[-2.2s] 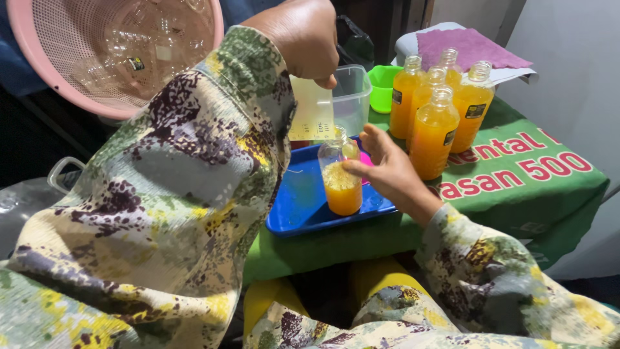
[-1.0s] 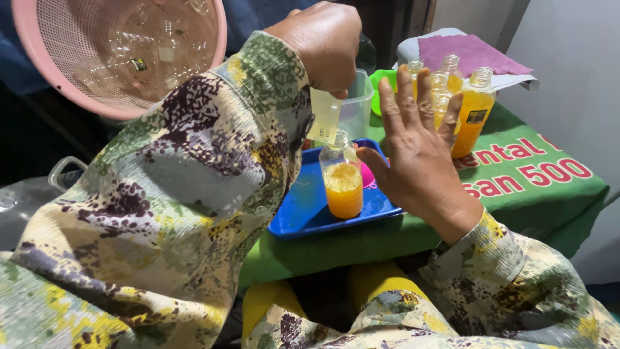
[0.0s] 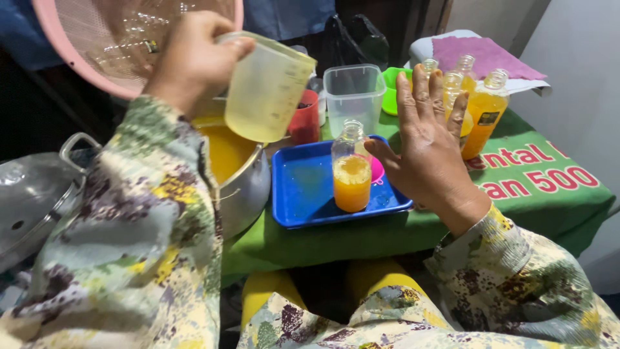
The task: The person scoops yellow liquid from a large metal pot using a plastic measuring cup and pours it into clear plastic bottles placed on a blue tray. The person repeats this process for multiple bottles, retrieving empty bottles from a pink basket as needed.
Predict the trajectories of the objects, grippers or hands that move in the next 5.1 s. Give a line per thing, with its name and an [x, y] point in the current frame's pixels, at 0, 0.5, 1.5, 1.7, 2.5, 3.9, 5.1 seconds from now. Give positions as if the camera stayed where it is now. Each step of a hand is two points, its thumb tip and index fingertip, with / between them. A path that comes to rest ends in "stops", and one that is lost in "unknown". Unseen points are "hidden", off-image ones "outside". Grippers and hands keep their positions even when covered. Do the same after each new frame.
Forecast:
translucent plastic measuring cup: [266, 89] [160, 142] [196, 163] [197, 162] [202, 159] [198, 159] [196, 161]
left hand: [245, 45]/[235, 43] [144, 117]/[120, 114] [202, 177]/[176, 162] [204, 176]/[178, 163] [210, 172]/[189, 157] [205, 173]/[189, 151] [200, 169]/[202, 158]
right hand: [367, 144]/[406, 75] [353, 144]/[387, 71] [233, 191]/[231, 145] [235, 191]/[233, 145] [241, 184]/[238, 144] [250, 159]/[248, 130] [251, 157]/[248, 134]

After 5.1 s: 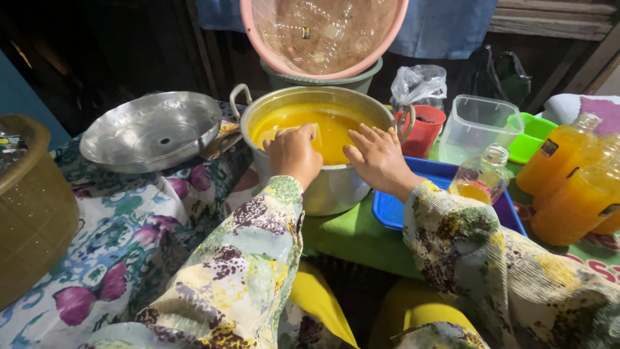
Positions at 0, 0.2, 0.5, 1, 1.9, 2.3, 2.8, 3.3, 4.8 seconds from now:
translucent plastic measuring cup: [308, 138] [309, 137] [317, 127] [323, 117] [392, 40] [447, 41] outside outside outside
clear plastic bottle with juice: [480, 179] [480, 179] [480, 179] [480, 179] [465, 185] [468, 187] [526, 73] [533, 27] [527, 28]
left hand: [308, 146]/[313, 138] [309, 146]/[315, 136] [315, 141]/[314, 124] [314, 112]/[299, 106] [384, 31]/[375, 27] [437, 32]/[424, 30] outside outside outside
right hand: [349, 152]/[354, 132] [351, 152]/[353, 132] [354, 146]/[358, 123] [352, 137]/[361, 107] [468, 190]/[527, 170] [454, 199]/[484, 170] [509, 81]/[533, 58] [507, 35]/[534, 8] [486, 46]/[535, 13]

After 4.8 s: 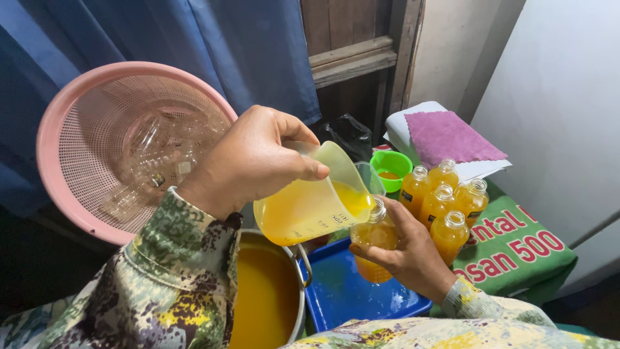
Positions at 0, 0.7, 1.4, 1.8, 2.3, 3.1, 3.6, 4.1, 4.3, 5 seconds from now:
left hand: [323, 169]/[316, 154] [324, 169]/[319, 155] [328, 169]/[325, 153] [329, 168]/[325, 152] [331, 169]/[325, 152] [330, 168]/[324, 152] [333, 166]/[324, 152] [331, 169]/[324, 149] [331, 169]/[325, 150] [333, 168]/[325, 142]

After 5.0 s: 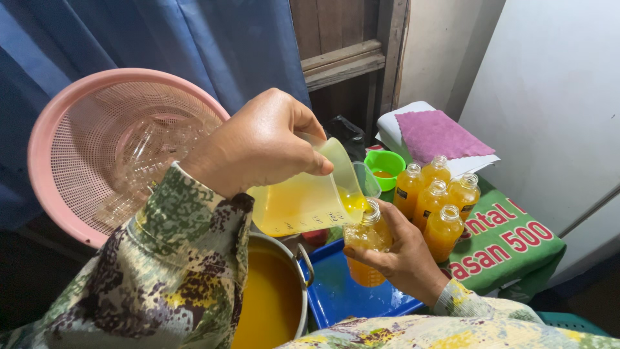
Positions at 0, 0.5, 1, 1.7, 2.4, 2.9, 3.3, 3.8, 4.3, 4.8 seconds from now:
left hand: [327, 167]/[318, 142] [332, 166]/[318, 145] [327, 169]/[319, 143] [332, 169]/[320, 145] [327, 169]/[319, 147] [333, 168]/[321, 154] [329, 171]/[321, 154] [331, 171]/[324, 153] [331, 172]/[325, 155] [314, 182]/[306, 166]

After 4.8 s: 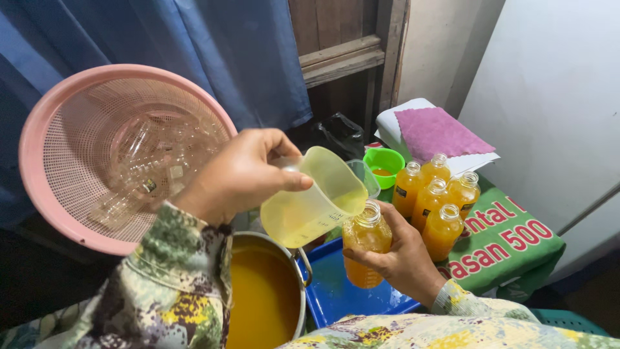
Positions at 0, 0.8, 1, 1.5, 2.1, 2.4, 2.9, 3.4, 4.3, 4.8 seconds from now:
translucent plastic measuring cup: [312, 199] [272, 234] [264, 240] [256, 253] [222, 281] [190, 281] [211, 285] [243, 287] [269, 293] [297, 277]
clear plastic bottle with juice: [367, 246] [355, 272] [357, 272] [360, 276] [340, 268] stops
left hand: [311, 180]/[303, 164] [254, 234]/[241, 225] [247, 242]/[231, 232] [243, 256]/[227, 251] [210, 292]/[190, 298] [166, 293]/[147, 300] [185, 304]/[161, 312] [227, 321]/[210, 311] [264, 305]/[265, 297] [264, 306]/[267, 298]
right hand: [346, 252]/[359, 208] [343, 283]/[354, 244] [348, 282]/[356, 247] [341, 266]/[354, 230] [277, 262]/[265, 223] [231, 258]/[218, 222] [212, 267]/[226, 273] [217, 301]/[249, 270] [280, 287]/[276, 285] [294, 273]/[287, 270]

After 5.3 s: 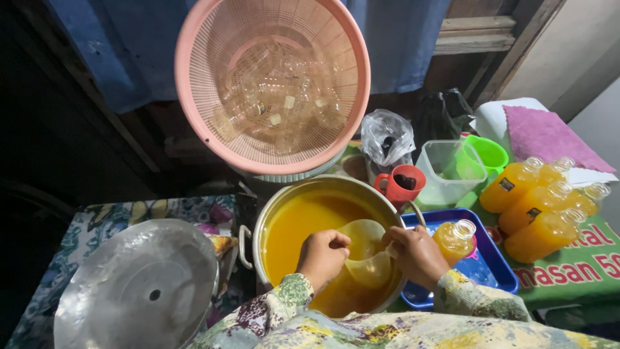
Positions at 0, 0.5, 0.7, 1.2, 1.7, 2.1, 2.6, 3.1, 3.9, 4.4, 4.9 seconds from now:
translucent plastic measuring cup: [366, 252] [363, 252] [363, 252] [363, 252] [363, 252] [363, 252] [363, 252] [363, 252] [363, 252] [357, 254] [330, 249]
empty clear plastic bottle: hidden hidden hidden hidden hidden [287, 100] [291, 104] [308, 149] [392, 194] [454, 195] [472, 222]
left hand: [345, 250]/[346, 244] [302, 190]/[292, 173] [287, 157]/[262, 123] [285, 125]/[262, 98] [287, 123]/[269, 99] [288, 123]/[272, 99] [311, 105]/[276, 72] [330, 147]/[295, 116] [417, 216]/[388, 157] [400, 239]/[380, 229] [375, 254]/[372, 259]
right hand: [391, 247]/[387, 244] [338, 194]/[338, 152] [304, 154]/[313, 112] [288, 126]/[298, 93] [285, 107]/[294, 77] [291, 104]/[288, 83] [285, 77]/[288, 62] [316, 100]/[314, 95] [429, 178]/[416, 160] [457, 194]/[462, 163] [472, 215]/[468, 177]

